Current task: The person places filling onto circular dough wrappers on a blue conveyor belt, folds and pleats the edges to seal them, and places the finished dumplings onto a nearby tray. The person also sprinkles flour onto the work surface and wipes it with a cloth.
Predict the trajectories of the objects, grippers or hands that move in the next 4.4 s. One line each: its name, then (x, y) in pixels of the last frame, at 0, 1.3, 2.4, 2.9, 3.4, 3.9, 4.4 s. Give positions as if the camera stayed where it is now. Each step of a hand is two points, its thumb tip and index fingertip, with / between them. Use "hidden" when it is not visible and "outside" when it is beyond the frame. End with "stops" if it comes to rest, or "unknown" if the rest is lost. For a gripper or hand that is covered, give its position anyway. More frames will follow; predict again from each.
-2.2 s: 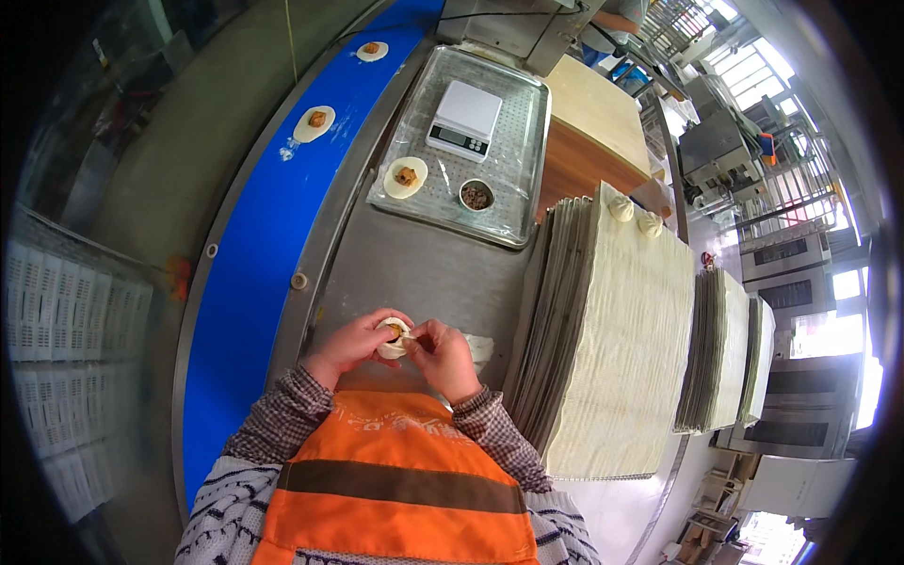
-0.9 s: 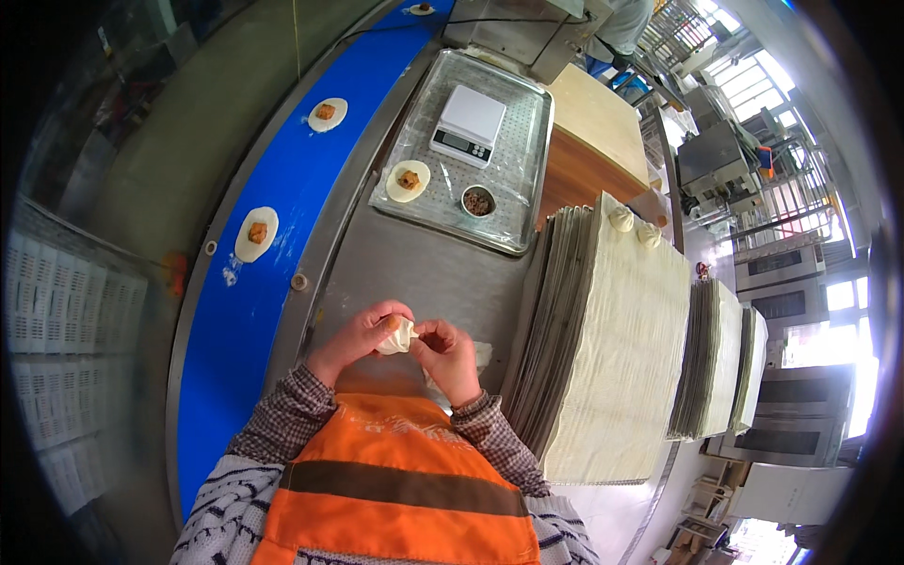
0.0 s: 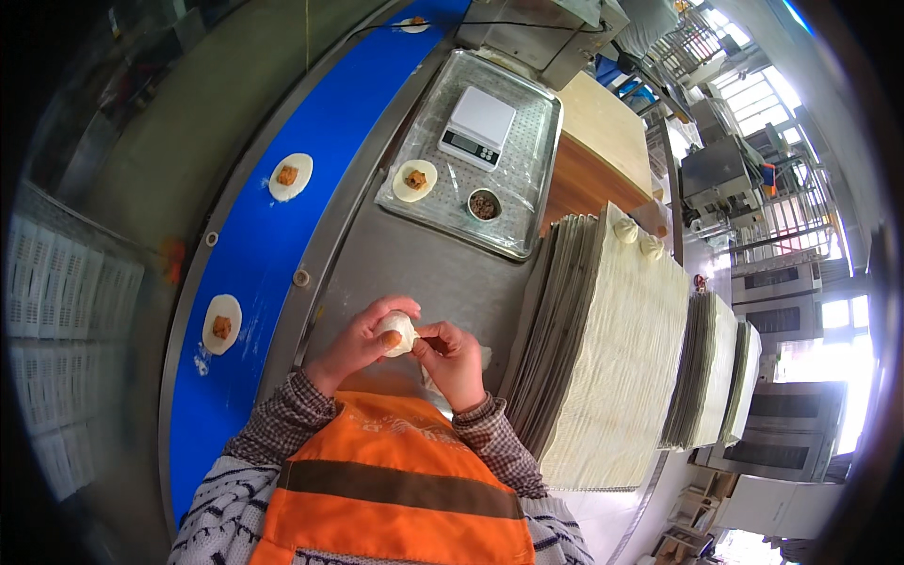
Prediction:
white pleated dumpling: (395, 335) (403, 328) (414, 270) (435, 251) (461, 225) (460, 222) (435, 240)
left hand: (397, 321)/(411, 327) (391, 275)/(417, 300) (401, 231)/(423, 248) (425, 210)/(444, 232) (457, 179)/(472, 208) (450, 176)/(474, 203) (421, 197)/(445, 220)
right hand: (413, 347)/(415, 335) (409, 332)/(415, 322) (485, 208)/(490, 210) (495, 198)/(490, 201) (481, 217)/(484, 208) (503, 204)/(501, 207) (490, 208)/(494, 196)

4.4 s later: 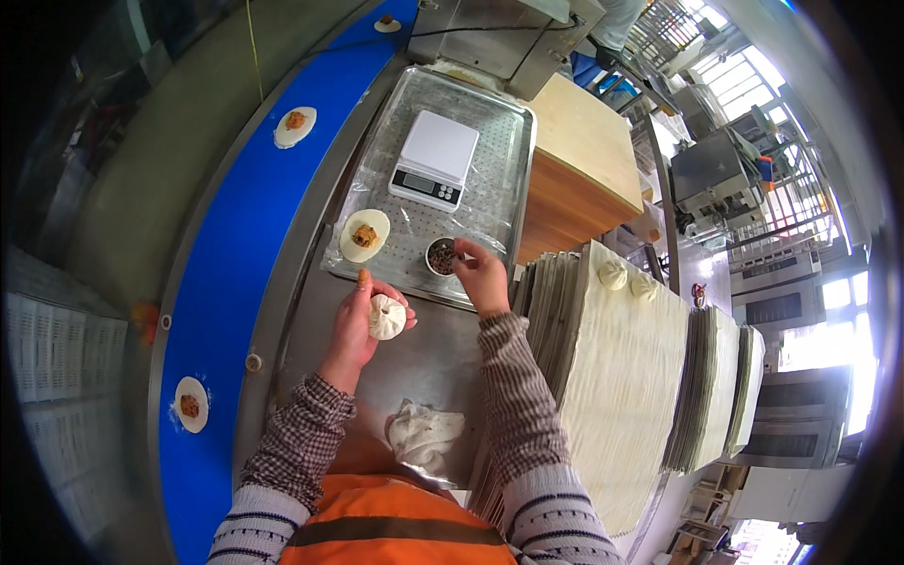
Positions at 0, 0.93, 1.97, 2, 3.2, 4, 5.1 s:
white pleated dumpling: (386, 316) (662, 294) (664, 297) (664, 297) (664, 297) (664, 297) hidden
small cup of dark topping: (444, 257) (444, 257) (439, 248) (436, 249) (478, 335) stops
white wiping cloth: (424, 435) (424, 435) (424, 435) (424, 435) (330, 376) (412, 438) (357, 468)
left hand: (360, 274)/(392, 296) (359, 338)/(384, 353) (291, 397)/(321, 404) (283, 404)/(312, 409) (331, 402)/(337, 383) (404, 437)/(411, 418) (357, 480)/(353, 471)
right hand: (452, 261)/(456, 245) (652, 293)/(664, 286) (431, 268)/(454, 225) (424, 268)/(447, 226) (475, 427)/(483, 418) (499, 331)/(501, 321) (351, 465)/(349, 460)

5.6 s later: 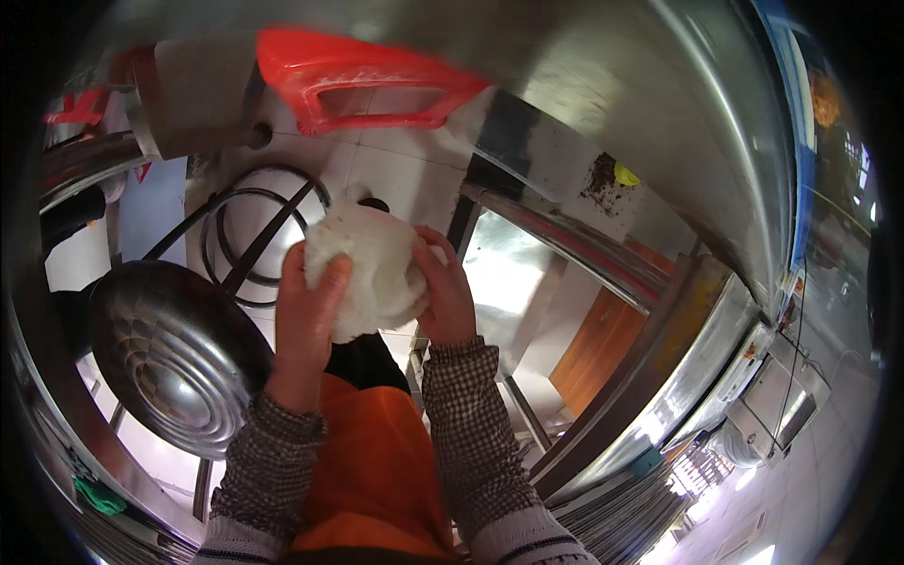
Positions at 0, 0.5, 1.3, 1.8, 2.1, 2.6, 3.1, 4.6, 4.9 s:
dough wrapper with filling (dumpling): hidden hidden hidden hidden hidden hidden hidden (752, 154) (732, 120)
left hand: (343, 259)/(333, 238) (283, 48)/(285, 27) (260, 35)/(262, 43) (230, 33)/(240, 33) (259, 53)/(286, 29) (258, 75)/(255, 48) outside (502, 196)/(482, 197) (739, 139)/(749, 76)
right hand: (418, 241)/(404, 226) (482, 62)/(475, 54) (444, 290)/(439, 276) (436, 193)/(430, 191) (459, 155)/(449, 158) (505, 136)/(503, 134) (463, 72)/(460, 66) (756, 243)/(745, 227) (733, 144)/(729, 146)

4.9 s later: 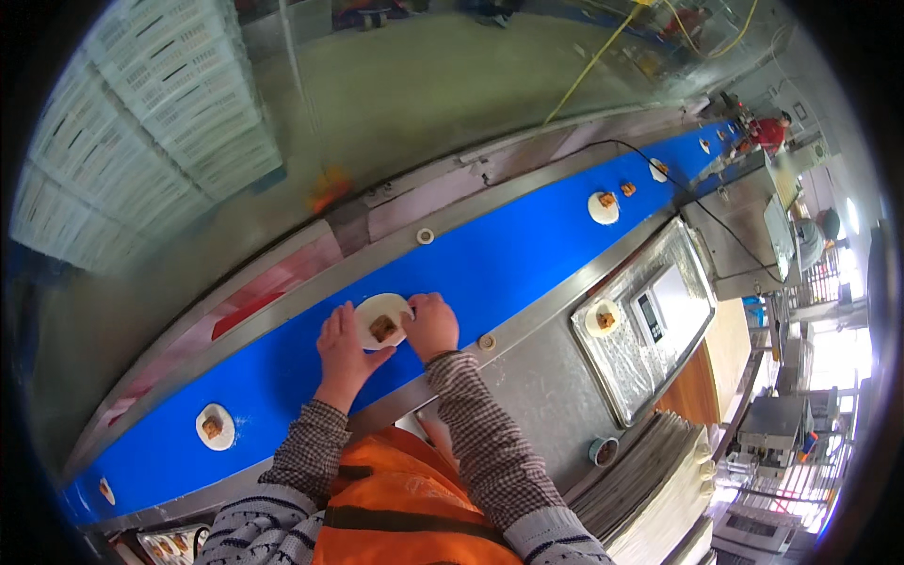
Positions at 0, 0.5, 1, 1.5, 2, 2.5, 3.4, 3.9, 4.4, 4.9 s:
dough wrapper with filling (dumpling): (383, 322) (329, 358) (463, 384) (535, 422) (527, 437) (513, 431) (500, 420) (521, 409) stops
left hand: (384, 342)/(350, 310) (328, 372)/(312, 345) (456, 393)/(467, 362) (532, 433)/(541, 404) (525, 446)/(535, 429) (524, 432)/(526, 415) (501, 425)/(508, 418) (529, 408)/(531, 403) (521, 408)/(526, 401) (516, 414)/(525, 410)
right hand: (406, 313)/(414, 305) (341, 354)/(338, 336) (500, 396)/(486, 370) (555, 437)/(563, 428) (543, 443)/(550, 431) (532, 438)/(532, 435) (524, 423)/(526, 412) (535, 420)/(536, 411) (538, 426)/(540, 422) (531, 422)/(536, 412)

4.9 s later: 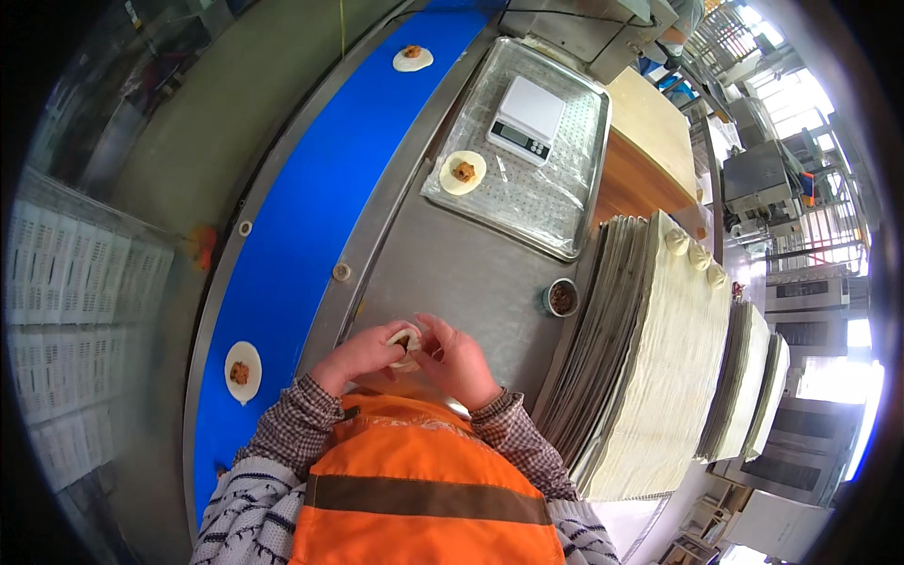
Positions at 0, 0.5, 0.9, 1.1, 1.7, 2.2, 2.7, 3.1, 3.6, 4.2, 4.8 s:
dough wrapper with filling (dumpling): (404, 347) (405, 342) (405, 329) (401, 335) (413, 341) (409, 336) (410, 336) (414, 352) (454, 339) (495, 307) (497, 303)
left hand: (406, 348)/(420, 335) (411, 329)/(423, 322) (388, 300)/(410, 313) (391, 300)/(412, 325) (417, 307)/(427, 320) (410, 298)/(427, 317) (402, 292)/(419, 314) (419, 305)/(435, 334) (457, 309)/(464, 328) (496, 275)/(502, 296) (496, 272)/(504, 291)
right hand: (418, 350)/(418, 335) (418, 344)/(420, 329) (421, 339)/(423, 327) (422, 343)/(423, 331) (429, 349)/(431, 335) (429, 353)/(433, 343) (420, 352)/(425, 334) (426, 367)/(431, 356) (469, 345)/(476, 344) (550, 299)/(558, 296) (556, 297)/(559, 296)

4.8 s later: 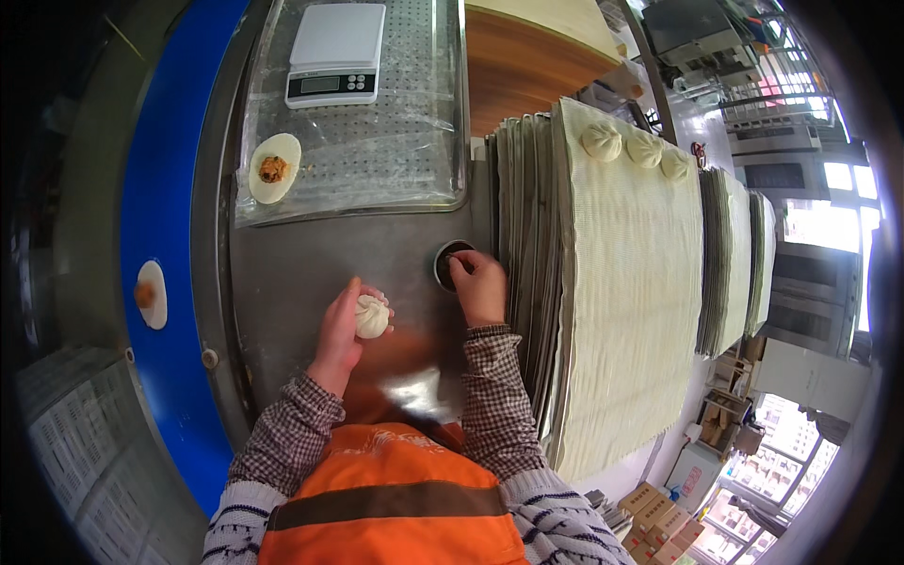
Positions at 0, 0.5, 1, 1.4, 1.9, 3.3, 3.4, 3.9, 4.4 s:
dough wrapper with filling (dumpling): (370, 315) (389, 316) (364, 329) (336, 329) (326, 341) (298, 415) (302, 409) (352, 397) (606, 200)
left hand: (353, 278)/(373, 295) (376, 273)/(396, 294) (349, 282)/(373, 310) (315, 290)/(342, 310) (302, 285)/(333, 317) (287, 343)/(325, 375) (289, 338)/(328, 373) (321, 320)/(386, 302) (229, 313)/(268, 312)
right hand: (453, 262)/(458, 256) (459, 274)/(458, 270) (430, 256)/(428, 248) (420, 236)/(422, 240) (347, 341)/(340, 332) (317, 439)/(301, 429) (318, 435)/(305, 424) (357, 428)/(351, 374) (595, 210)/(616, 183)

